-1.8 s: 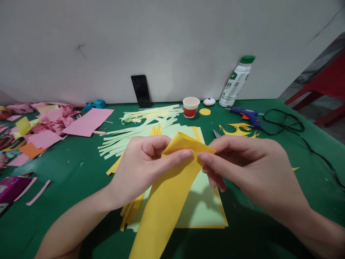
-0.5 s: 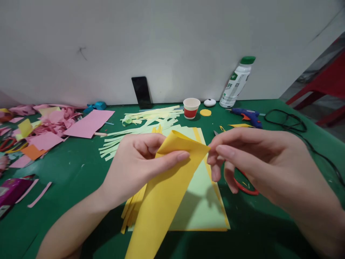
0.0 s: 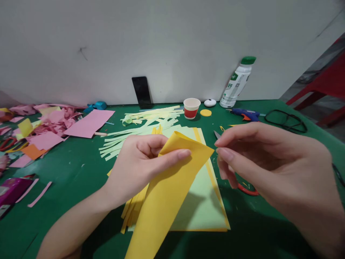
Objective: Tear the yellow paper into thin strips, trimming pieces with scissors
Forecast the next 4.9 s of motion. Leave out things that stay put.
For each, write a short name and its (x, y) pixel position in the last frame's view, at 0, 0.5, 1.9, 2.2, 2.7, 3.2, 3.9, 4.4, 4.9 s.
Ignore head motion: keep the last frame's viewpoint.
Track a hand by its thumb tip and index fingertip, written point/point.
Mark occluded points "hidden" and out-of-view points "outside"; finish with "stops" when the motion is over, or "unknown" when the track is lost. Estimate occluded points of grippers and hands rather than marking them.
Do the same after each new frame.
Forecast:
folded yellow paper sheet: (162, 201) (162, 201) (168, 192) (173, 186) (161, 208) (154, 207) (153, 221) (156, 207) (154, 214)
left hand: (193, 153)/(179, 166) (193, 151)/(177, 167) (197, 166)/(174, 174) (195, 164)/(168, 168) (202, 189)/(175, 186) (185, 185)/(154, 180) (196, 193)/(169, 190) (185, 186)/(156, 186) (196, 189)/(166, 188)
right hand: (215, 150)/(217, 151) (209, 156)/(206, 159) (210, 137)/(223, 145) (232, 123)/(234, 135) (196, 178)/(195, 188) (236, 158)/(247, 167) (198, 190)/(205, 192) (232, 164)/(243, 169) (200, 180)/(201, 191)

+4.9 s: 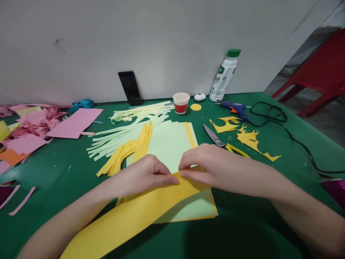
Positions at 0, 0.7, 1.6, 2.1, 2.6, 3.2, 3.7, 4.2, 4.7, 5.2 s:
folded yellow paper sheet: (139, 209) (185, 174) (187, 189) (204, 172) (207, 167) (320, 192) (193, 159) (234, 162) (314, 187) (230, 165)
left hand: (181, 181)/(152, 183) (170, 173)/(144, 172) (184, 190)/(154, 188) (175, 179)/(143, 176) (164, 169)/(138, 170) (184, 166)/(188, 166) (169, 148)/(171, 153) (151, 130)/(154, 133) (183, 163)/(184, 167) (156, 134)/(159, 137)
right hand: (184, 172)/(187, 182) (209, 155)/(217, 163) (184, 184)/(204, 180) (202, 169)/(225, 169) unknown

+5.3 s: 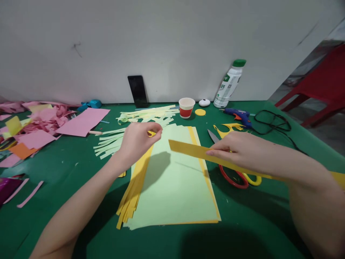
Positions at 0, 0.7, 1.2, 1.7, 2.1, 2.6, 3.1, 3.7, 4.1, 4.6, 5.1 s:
folded yellow paper sheet: (237, 167) (191, 154) (197, 152) (205, 145) (196, 164) (187, 167) (175, 163) (179, 174) (169, 158) (168, 157) (175, 168)
left hand: (162, 132)/(163, 135) (182, 152)/(166, 164) (177, 149)/(158, 165) (164, 145)/(154, 155) (182, 160)/(179, 154) (181, 162)/(176, 168) (174, 156)/(170, 163) (180, 160)/(174, 169) (170, 149)/(168, 155) (168, 147)/(168, 153) (179, 157)/(173, 166)
right hand: (205, 153)/(232, 163) (184, 148)/(184, 152) (195, 143)/(197, 147) (215, 134)/(220, 140) (195, 154)/(198, 159) (202, 155)/(206, 161) unknown

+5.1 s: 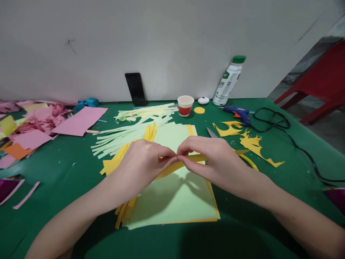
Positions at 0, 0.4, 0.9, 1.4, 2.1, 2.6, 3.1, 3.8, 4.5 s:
folded yellow paper sheet: (174, 168) (173, 170) (166, 153) (165, 155) (182, 156) (197, 142) (211, 124) (187, 141) (185, 159)
left hand: (178, 156)/(171, 165) (180, 158)/(171, 166) (169, 145)/(162, 155) (168, 146)/(164, 154) (174, 151)/(178, 155) (158, 129)/(159, 133) (154, 127)/(154, 129) (178, 132)/(177, 137) (186, 149)/(181, 153)
right hand: (181, 155)/(180, 160) (183, 158)/(182, 164) (207, 130)/(209, 133) (224, 108)/(222, 111) (189, 153)/(203, 172) (201, 142)/(221, 157) (216, 124)/(216, 132) (188, 136)/(181, 128) (183, 155)/(175, 147)

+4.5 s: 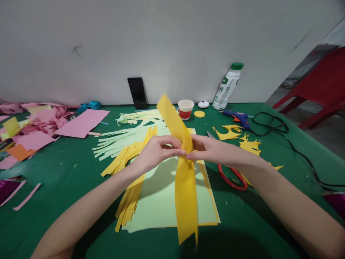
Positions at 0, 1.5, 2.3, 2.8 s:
folded yellow paper sheet: (186, 162) (196, 129) (182, 159) (179, 162)
left hand: (187, 152)/(181, 156) (173, 150)/(170, 153) (172, 161)/(171, 167) (184, 167)/(180, 162)
right hand: (183, 157)/(175, 150) (218, 110)/(213, 107) (192, 158)/(182, 157) (191, 159)/(189, 161)

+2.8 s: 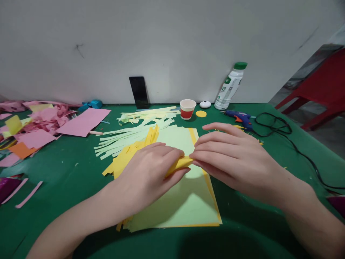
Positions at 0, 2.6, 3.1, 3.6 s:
folded yellow paper sheet: (182, 163) (206, 158) (214, 165) (238, 168)
left hand: (187, 167)/(182, 162) (179, 154)/(175, 160) (184, 155)/(187, 160) (172, 138)/(174, 138)
right hand: (195, 160)/(192, 161) (230, 146)/(229, 155) (200, 157)/(219, 172) (206, 155)/(226, 171)

